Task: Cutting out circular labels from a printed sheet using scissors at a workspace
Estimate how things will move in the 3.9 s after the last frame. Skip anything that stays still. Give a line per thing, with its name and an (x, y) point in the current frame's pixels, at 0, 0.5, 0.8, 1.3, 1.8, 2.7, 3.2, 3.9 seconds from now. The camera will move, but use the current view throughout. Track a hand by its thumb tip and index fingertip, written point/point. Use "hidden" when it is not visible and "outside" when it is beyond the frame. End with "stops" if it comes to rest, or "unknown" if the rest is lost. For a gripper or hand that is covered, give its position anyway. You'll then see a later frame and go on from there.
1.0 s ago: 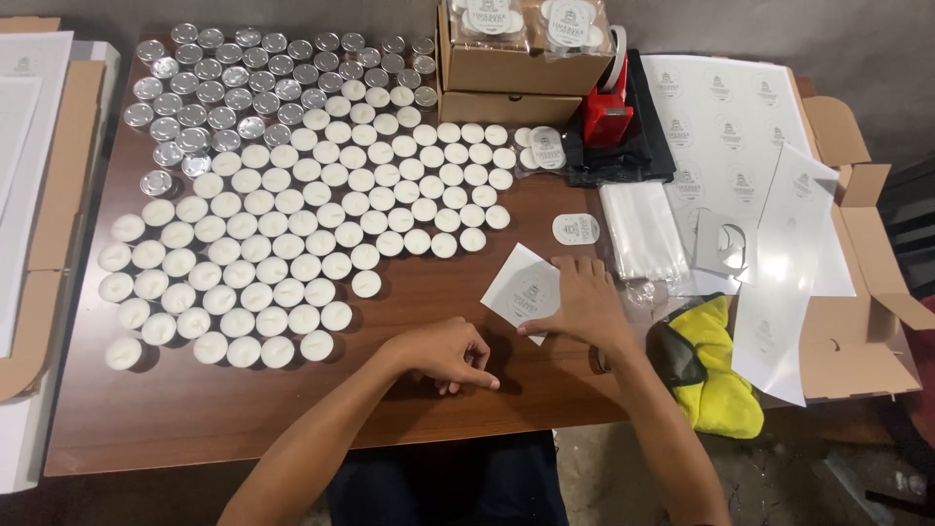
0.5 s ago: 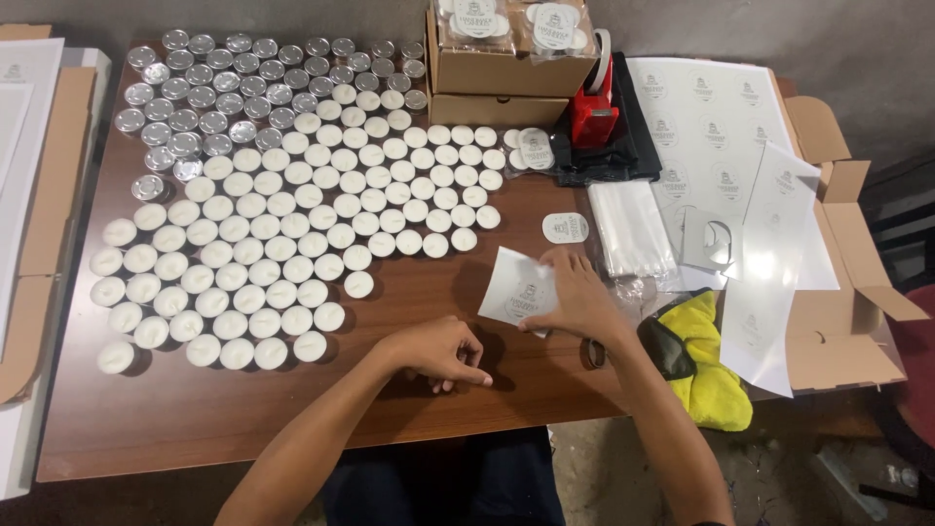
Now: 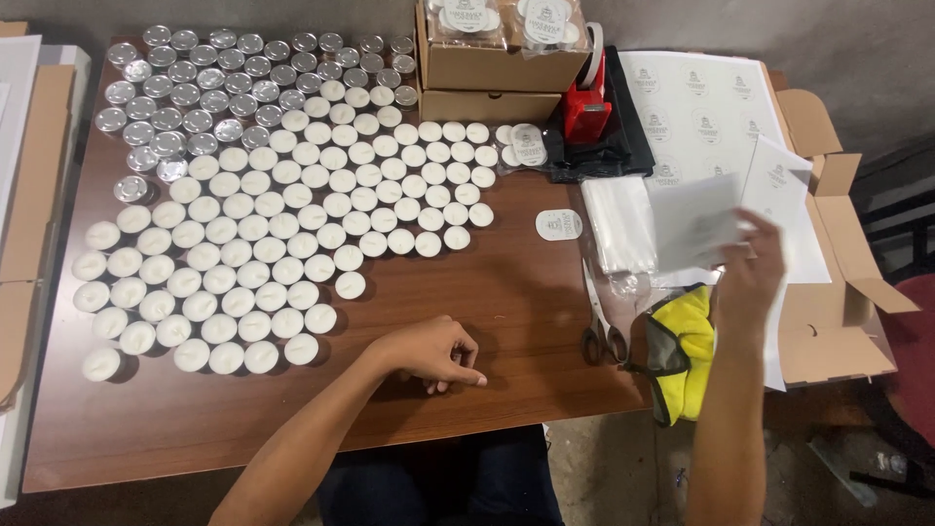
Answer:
square printed label paper: (694, 222) (707, 234) stops
cut-out white oval label: (558, 225) (558, 225) (557, 225) (541, 249) stops
yellow and grey cloth: (681, 351) (681, 351) (681, 351) (681, 351) (681, 351) (681, 351) (731, 360) (698, 340)
small white paper scrap: hidden hidden hidden hidden (603, 308) (726, 354) (763, 366) (737, 313)
right hand: (726, 249)/(734, 212) (695, 229)/(695, 212) (561, 239)/(553, 208) (526, 247)/(555, 241) (576, 295)/(593, 292) (706, 335)/(711, 335) (747, 344)/(745, 338) (719, 305)/(710, 304)

